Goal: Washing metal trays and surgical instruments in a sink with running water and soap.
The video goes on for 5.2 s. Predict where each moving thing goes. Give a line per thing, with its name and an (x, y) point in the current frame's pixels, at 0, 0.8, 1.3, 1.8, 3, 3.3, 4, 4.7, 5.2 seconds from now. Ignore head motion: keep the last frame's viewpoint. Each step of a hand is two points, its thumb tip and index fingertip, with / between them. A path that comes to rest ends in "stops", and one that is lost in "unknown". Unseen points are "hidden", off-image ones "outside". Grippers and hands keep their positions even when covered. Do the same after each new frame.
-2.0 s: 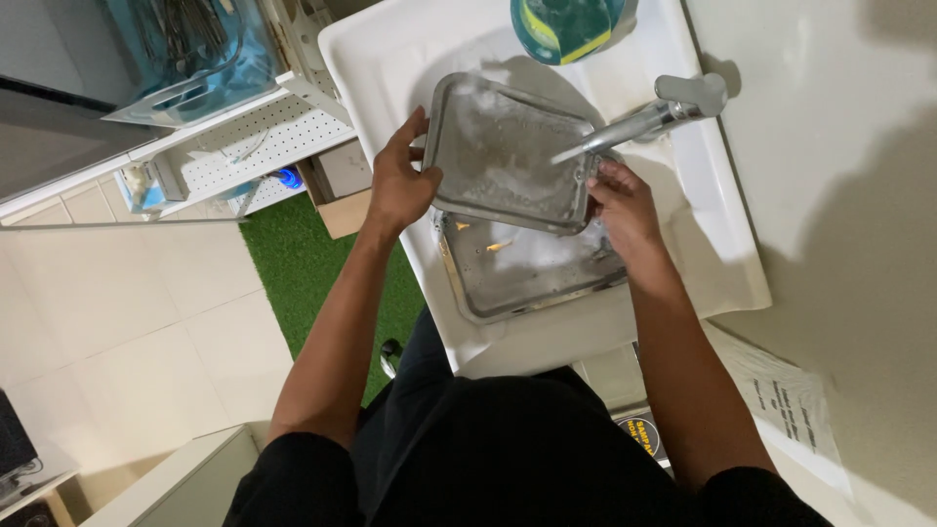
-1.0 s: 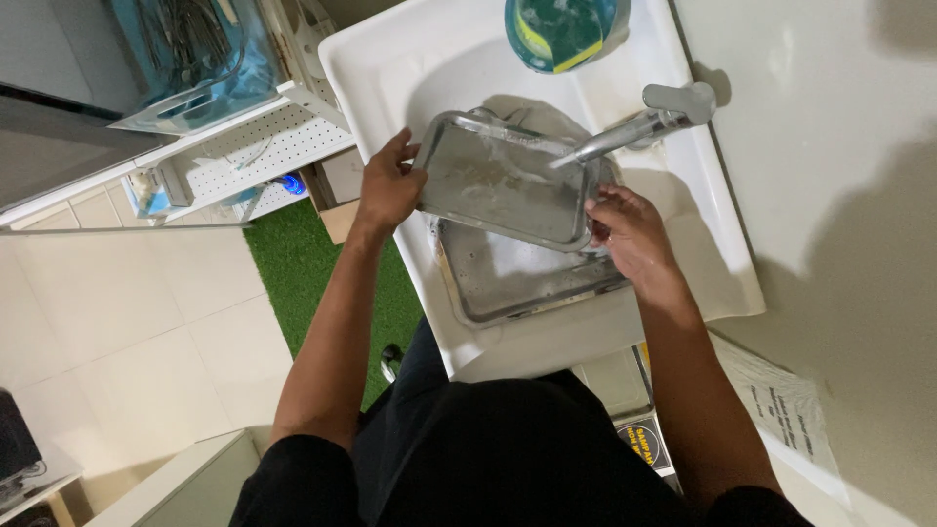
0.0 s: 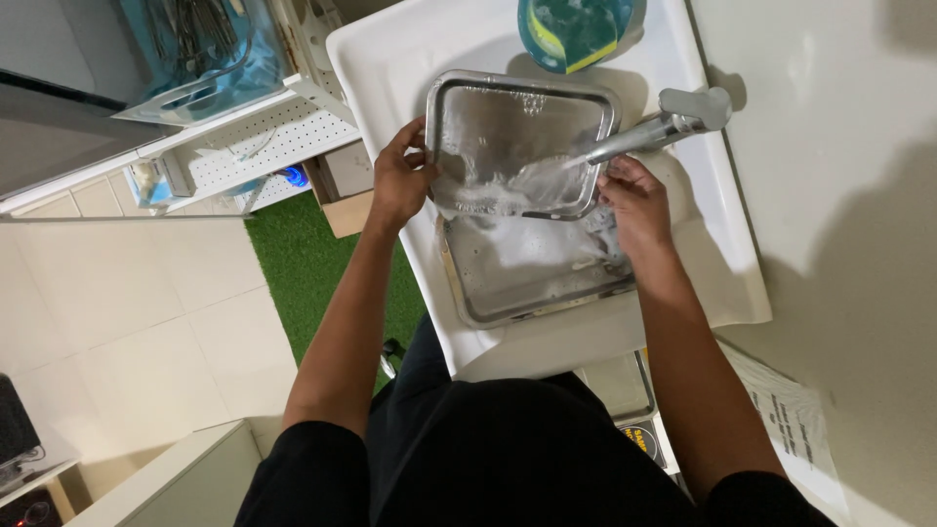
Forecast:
shallow steel tray: (520, 146) (497, 147) (490, 162) (524, 164) (528, 164) (525, 158) (526, 144) (520, 167) (527, 161)
left hand: (438, 169)/(424, 117) (431, 182)/(414, 124) (417, 173)/(405, 127) (444, 160)/(437, 122) (448, 155)/(447, 127) (442, 158)/(440, 128) (437, 154)/(431, 116) (433, 164)/(436, 141) (442, 171)/(439, 134)
right hand: (601, 178)/(608, 158) (576, 167)/(577, 146) (583, 185)/(581, 170) (601, 197)/(605, 184) (612, 190)/(613, 174) (615, 178)/(616, 165) (611, 173)/(615, 155) (613, 181)/(611, 168) (615, 181)/(617, 162)

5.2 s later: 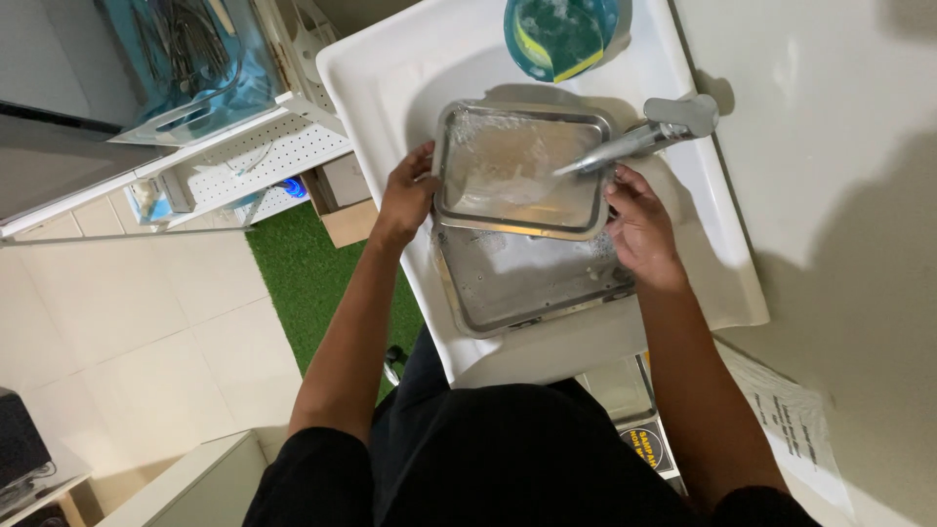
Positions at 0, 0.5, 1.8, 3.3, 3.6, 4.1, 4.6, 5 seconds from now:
shallow steel tray: (523, 170) (486, 164) (493, 184) (495, 143) (508, 153) (526, 171) (522, 174) (518, 179)
left hand: (438, 182)/(434, 146) (402, 198)/(391, 147) (405, 136)/(408, 133) (400, 126)/(403, 114) (418, 134)/(420, 121) (446, 145)/(446, 132) (446, 151)/(443, 144) (440, 155)/(435, 150)
right hand: (612, 188)/(614, 169) (570, 194)/(575, 164) (569, 210)/(559, 217) (580, 184)/(578, 166) (590, 191)/(596, 165) (595, 201)/(592, 180) (599, 197)/(594, 178) (600, 197)/(591, 185)

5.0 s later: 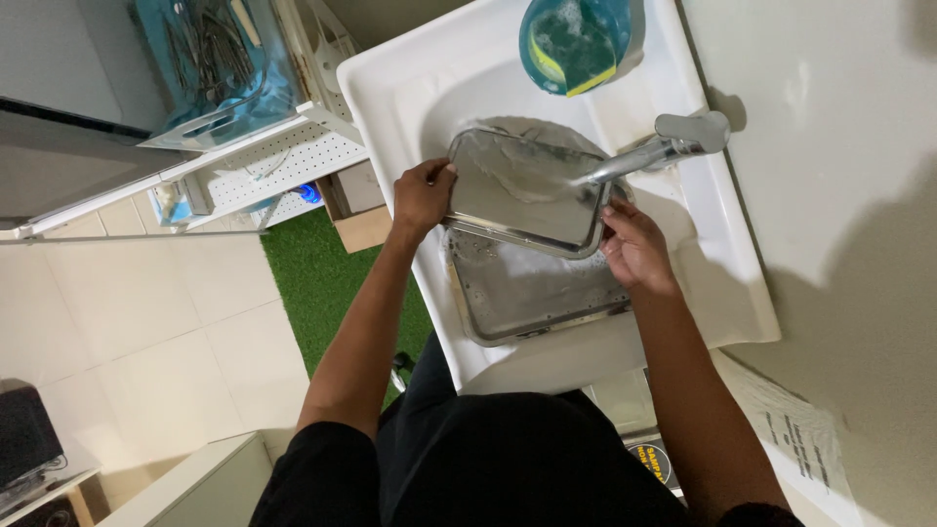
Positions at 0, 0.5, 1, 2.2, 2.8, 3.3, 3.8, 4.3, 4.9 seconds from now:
shallow steel tray: (527, 190) (520, 180) (516, 167) (538, 166) (551, 181) (511, 167) (492, 168) (544, 181) (539, 205)
left hand: (451, 165)/(446, 160) (447, 162)/(437, 150) (579, 210)/(565, 157) (580, 209)/(571, 176) (474, 158)/(469, 149) (429, 149)/(443, 162) (409, 146)/(429, 158) (475, 143)/(469, 117) (469, 154)/(462, 140)
right hand: (608, 210)/(600, 198) (598, 205)/(592, 187) (590, 207)/(599, 178) (608, 212)/(619, 181) (623, 202)/(628, 172) (596, 182)/(590, 163) (580, 175)/(569, 175) (621, 204)/(609, 189) (621, 238)/(614, 222)

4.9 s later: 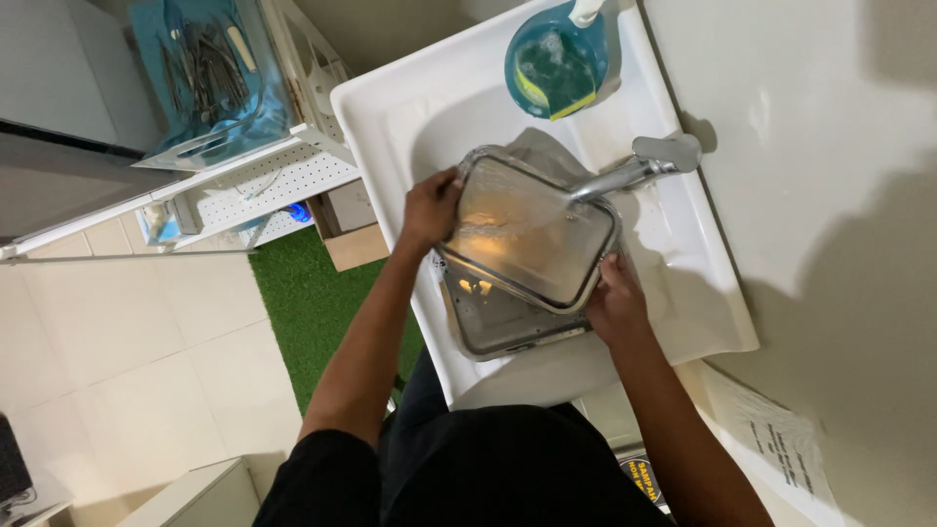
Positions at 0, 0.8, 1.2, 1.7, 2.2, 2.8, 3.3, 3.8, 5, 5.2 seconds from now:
shallow steel tray: (529, 228) (470, 200) (510, 185) (524, 253) (531, 268) (544, 296) (588, 296) (581, 284) (443, 256) (459, 254)
left hand: (460, 181)/(452, 167) (365, 210)/(359, 180) (351, 194)/(351, 165) (376, 246)/(412, 223) (408, 285)/(412, 224) (433, 276)/(444, 230) (502, 237)/(516, 217) (488, 250)/(507, 217) (351, 321)/(351, 286) (357, 290)/(354, 267)
right hand: (608, 258)/(601, 242) (572, 187)/(553, 176) (657, 194)/(651, 177) (654, 272)/(641, 273) (627, 324)/(632, 291) (628, 348)/(641, 313) (647, 362)/(662, 345) (639, 340)/(655, 320) (523, 261)/(539, 227) (546, 267)/(568, 244)

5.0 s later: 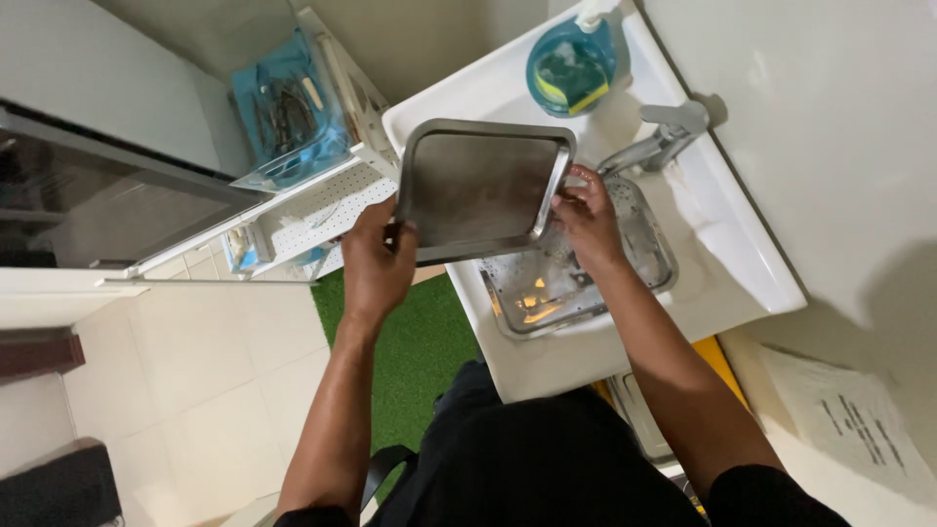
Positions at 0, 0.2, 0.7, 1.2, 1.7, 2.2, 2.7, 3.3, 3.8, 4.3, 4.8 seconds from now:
shallow steel tray: (483, 190) (495, 191) (692, 226) (789, 410) (727, 407) (739, 403) (678, 411) stops
deep steel tray: (575, 258) (575, 258) (575, 258) (575, 258) (575, 258) (575, 258) (607, 248) (586, 264) (584, 268) (588, 271) (560, 270)
chrome faucet lever: (674, 116) (674, 116) (674, 116) (674, 116) (674, 116) (674, 116) (674, 116) (689, 123) (690, 131) stops
left hand: (410, 231)/(410, 200) (413, 213)/(411, 195) (600, 220)/(607, 198) (726, 364)/(745, 331) (704, 353)/(695, 347) (704, 361)/(701, 336) (686, 288)/(697, 262) (522, 246)/(519, 233) (516, 238)/(518, 233) (522, 244)/(519, 243) (506, 223)/(505, 215)
right hand: (553, 201)/(565, 172) (574, 204)/(592, 180) (807, 297)/(831, 286) (847, 485)/(861, 481) (767, 467)/(788, 468) (776, 459)/(805, 465) (813, 281)/(821, 271) (646, 161)/(656, 130) (684, 191)/(688, 179) (675, 242)/(682, 231) (647, 239)/(648, 222)

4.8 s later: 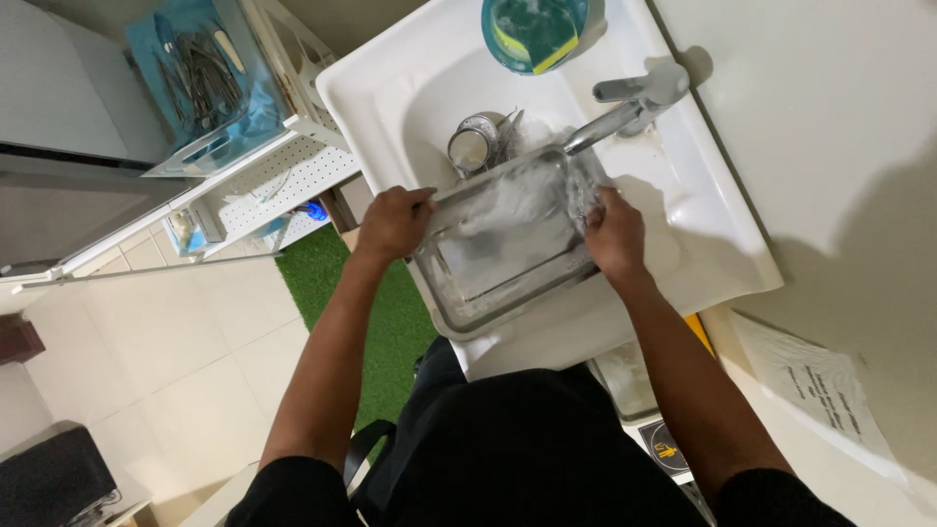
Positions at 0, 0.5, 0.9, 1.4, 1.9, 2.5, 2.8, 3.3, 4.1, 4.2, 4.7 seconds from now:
deep steel tray: (509, 242) (484, 248) (455, 248) (454, 250) (419, 170) (426, 169) (418, 158) (420, 160) (498, 193) (500, 190) (520, 195)
chrome faucet lever: (638, 88) (638, 88) (638, 88) (638, 88) (638, 88) (638, 88) (638, 88) (638, 88) (642, 86) (641, 88) (656, 80)
left hand: (432, 205)/(433, 194) (418, 190)/(419, 176) (391, 195)/(375, 184) (380, 234)/(378, 207) (328, 203)/(332, 197) (339, 200)/(343, 193) (331, 195)/(332, 183) (335, 192)/(338, 180) (415, 187)/(422, 179) (416, 188)/(422, 180) (434, 169)/(438, 164)
right hand: (597, 213)/(598, 192) (532, 204)/(536, 192) (526, 221)/(535, 216) (547, 229)/(552, 220) (554, 210)/(551, 186) (537, 216)/(546, 187) (519, 232)/(525, 209) (542, 218)/(542, 201) (611, 97)/(603, 74) (614, 100)/(612, 71) (611, 192)/(607, 188)

